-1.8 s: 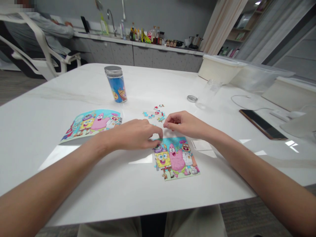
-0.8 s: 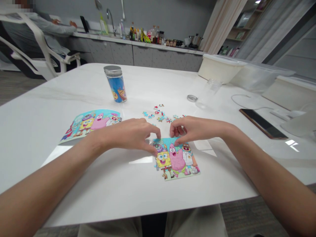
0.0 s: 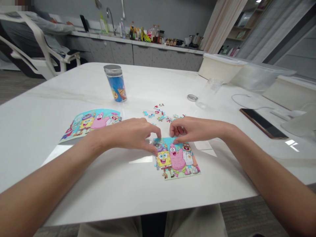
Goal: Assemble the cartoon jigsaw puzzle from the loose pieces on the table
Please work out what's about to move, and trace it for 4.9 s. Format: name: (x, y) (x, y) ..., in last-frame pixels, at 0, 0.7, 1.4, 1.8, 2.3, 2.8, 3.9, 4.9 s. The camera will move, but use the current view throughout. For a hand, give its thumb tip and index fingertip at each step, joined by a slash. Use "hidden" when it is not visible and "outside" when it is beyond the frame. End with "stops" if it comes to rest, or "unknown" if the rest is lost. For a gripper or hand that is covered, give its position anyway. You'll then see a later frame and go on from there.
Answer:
left hand: (158, 153)/(158, 141) (159, 153)/(158, 141) (158, 153)/(159, 140) (158, 154)/(159, 141) (159, 153)/(158, 141) (159, 153)/(158, 141) (186, 176)/(189, 150) (183, 178)/(184, 183)
right hand: (174, 145)/(174, 140) (171, 147)/(174, 139) (164, 144)/(169, 139) (165, 149)/(169, 139) (174, 145)/(169, 139) (183, 143)/(176, 139) (183, 114)/(177, 117) (183, 113)/(177, 116)

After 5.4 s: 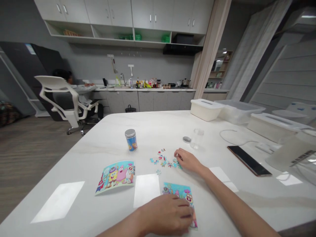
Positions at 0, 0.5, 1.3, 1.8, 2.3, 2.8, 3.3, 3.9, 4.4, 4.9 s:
left hand: (189, 231)/(188, 220) (190, 236)/(195, 217) (189, 234)/(194, 211) (150, 164)/(152, 159) (150, 165)/(154, 165) (151, 165)/(155, 165) (152, 165)/(156, 167) (153, 165)/(154, 166) (154, 167)/(156, 169) (154, 168)/(158, 170)
right hand: (179, 157)/(175, 157) (185, 153)/(181, 153) (186, 163)/(183, 162) (186, 167)/(180, 164) (189, 166)/(184, 164) (182, 171)/(176, 169) (181, 170)/(174, 169) (180, 174)/(173, 174) (180, 175)/(175, 177) (181, 171)/(176, 169)

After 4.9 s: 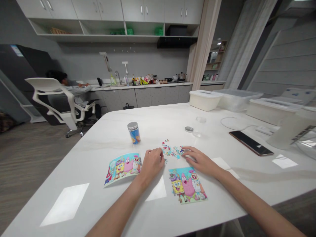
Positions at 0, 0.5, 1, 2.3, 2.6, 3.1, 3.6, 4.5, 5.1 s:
left hand: (160, 157)/(164, 158) (161, 152)/(161, 149) (164, 155)/(160, 154) (167, 154)/(161, 152) (163, 153)/(161, 149) (162, 150)/(157, 149) (164, 155)/(157, 147) (161, 155)/(161, 151) (159, 158)/(164, 153)
right hand: (187, 158)/(181, 157) (186, 159)/(180, 157) (186, 164)/(178, 157) (184, 158)/(179, 153) (184, 159)/(178, 153) (178, 152)/(177, 151) (177, 152)/(173, 153) stops

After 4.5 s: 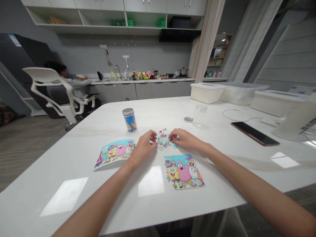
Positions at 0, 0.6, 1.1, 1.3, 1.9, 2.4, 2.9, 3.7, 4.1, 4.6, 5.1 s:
cartoon reference picture sheet: (115, 152) (115, 152) (115, 152) (115, 152) (114, 155) (130, 147) (136, 147) (133, 153) (132, 153) (126, 155) (126, 147)
left hand: (156, 143)/(157, 138) (154, 146)/(160, 140) (157, 145)/(160, 141) (156, 144)/(160, 140) (119, 157)/(124, 145) (134, 148)/(140, 136) (142, 148)/(149, 137) (130, 143)/(131, 146) (129, 144)/(130, 147) (128, 144)/(129, 147) (140, 141)/(141, 140)
right hand: (172, 141)/(169, 140) (174, 141)/(170, 141) (172, 141)/(169, 143) (172, 142)/(168, 144) (171, 143)/(167, 145) (163, 149)/(155, 148) (157, 152)/(146, 145) (159, 153)/(149, 149) (163, 145)/(158, 143) (180, 135)/(174, 135) (179, 135)/(176, 135)

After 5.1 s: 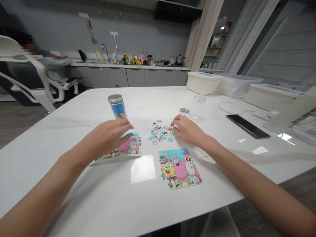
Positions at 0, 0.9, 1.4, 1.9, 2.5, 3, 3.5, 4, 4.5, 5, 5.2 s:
left hand: (130, 135)/(131, 133) (151, 152)/(148, 147) (147, 149)/(144, 147) (143, 143)/(144, 142) (146, 147)/(146, 145) (144, 146)/(145, 145) (145, 146)/(146, 142) (145, 145)/(144, 145) (145, 145)/(144, 145) (145, 146)/(145, 146) (145, 144)/(147, 143)
right hand: (175, 127)/(171, 128) (161, 138)/(154, 138) (163, 137)/(160, 136) (173, 129)/(169, 130) (168, 124)/(164, 123) (170, 124)/(166, 125) (169, 124)/(167, 125) (169, 124)/(167, 125) (167, 126)/(165, 126) (169, 126)/(167, 126) (165, 127)/(163, 126)

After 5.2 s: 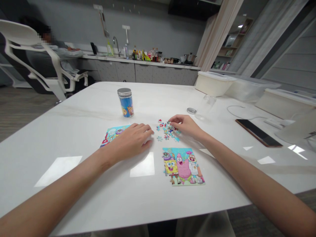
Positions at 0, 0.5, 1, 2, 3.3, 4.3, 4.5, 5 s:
small jigsaw piece: (169, 123) (160, 137) (167, 166) (169, 175) (171, 176) (170, 180) stops
left hand: (150, 139)/(151, 139) (160, 137)/(159, 140) (165, 165)/(166, 167) (165, 174)/(164, 176) (154, 188)/(162, 192) (157, 191)/(165, 190) (157, 184)/(163, 183) (157, 171)/(164, 170)
right hand: (171, 125)/(169, 123) (160, 137)/(162, 139) (177, 170)/(180, 170) (180, 178)/(183, 171) (179, 179)/(182, 173) (180, 178)/(182, 173) (180, 178)/(183, 172) (175, 134)/(174, 136)

